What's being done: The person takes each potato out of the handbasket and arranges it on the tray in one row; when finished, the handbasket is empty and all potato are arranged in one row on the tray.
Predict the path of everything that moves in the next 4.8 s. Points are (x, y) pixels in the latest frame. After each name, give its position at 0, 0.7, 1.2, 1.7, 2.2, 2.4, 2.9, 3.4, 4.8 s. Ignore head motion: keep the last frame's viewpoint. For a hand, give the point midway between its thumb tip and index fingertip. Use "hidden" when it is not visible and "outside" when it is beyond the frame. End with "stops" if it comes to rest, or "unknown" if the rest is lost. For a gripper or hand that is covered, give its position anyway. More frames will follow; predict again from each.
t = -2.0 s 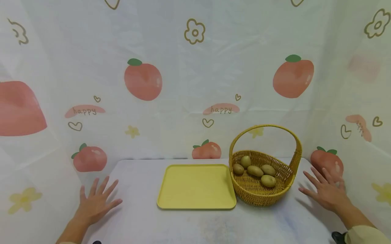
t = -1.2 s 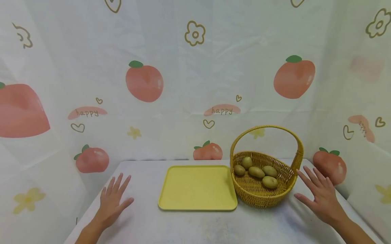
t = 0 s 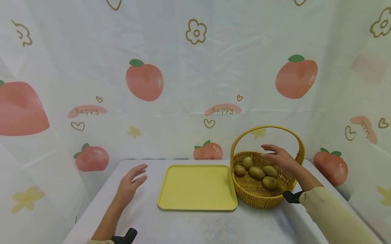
brown potato: (257, 173) (257, 173) (251, 175) (248, 169) (248, 167) (248, 169) (233, 171) (209, 173) (167, 191)
left hand: (143, 172) (156, 185) (161, 192) (160, 197) stops
right hand: (261, 151) (249, 164) (248, 176) (245, 170) (245, 169) (245, 171) (229, 173) (204, 175) (162, 193)

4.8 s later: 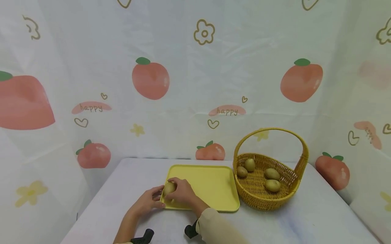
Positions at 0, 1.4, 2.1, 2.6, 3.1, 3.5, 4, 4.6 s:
right hand: (164, 192) (197, 194) (233, 171) (239, 163) (236, 168) (237, 174) (238, 177) (239, 173)

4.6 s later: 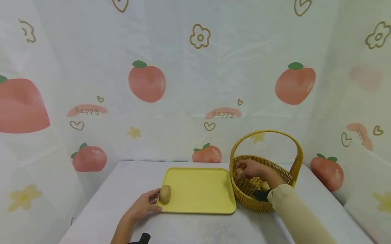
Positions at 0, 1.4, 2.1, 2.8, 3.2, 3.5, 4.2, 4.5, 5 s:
brown potato: (239, 173) (217, 172) (192, 182) (177, 192) stops
right hand: (235, 175) (213, 174) (188, 185) (174, 195) (173, 195) (175, 194) (173, 193) (172, 194) (180, 189)

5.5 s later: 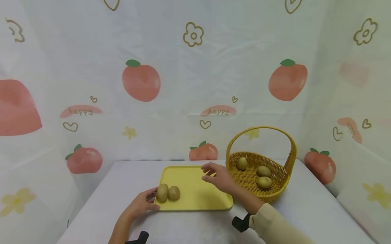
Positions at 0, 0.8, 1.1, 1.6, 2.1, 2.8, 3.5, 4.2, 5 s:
brown potato: (243, 163) (243, 163) (243, 163) (242, 164) (241, 164) (240, 169) (244, 169) (228, 174) (197, 187)
right hand: (200, 175) (235, 155) (236, 153) (240, 156) (239, 163) (235, 171) (238, 171) (221, 177) (193, 192)

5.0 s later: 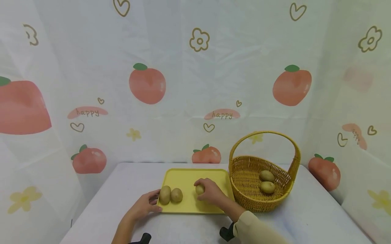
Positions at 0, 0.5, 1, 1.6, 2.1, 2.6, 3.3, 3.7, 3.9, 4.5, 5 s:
brown potato: (200, 190) (190, 194) stops
brown potato: (268, 187) (268, 187) (268, 187) (268, 187) (268, 187) (268, 187) (268, 187) (268, 187) (267, 187) (263, 188) (258, 181)
right hand: (195, 195) (185, 196) (183, 198) (184, 197) (194, 190) (221, 178) (250, 176) (257, 183) (258, 187) (259, 192) (252, 185)

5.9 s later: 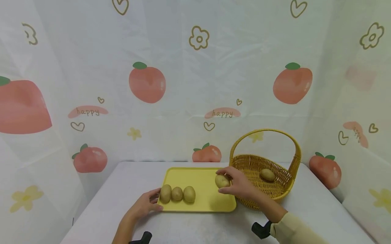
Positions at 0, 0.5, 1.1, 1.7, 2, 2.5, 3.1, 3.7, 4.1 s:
brown potato: (222, 182) (208, 188) (201, 194) stops
right hand: (216, 184) (201, 190) (195, 195) (198, 195) (205, 191) (231, 170) (252, 160) (257, 168) (256, 173)

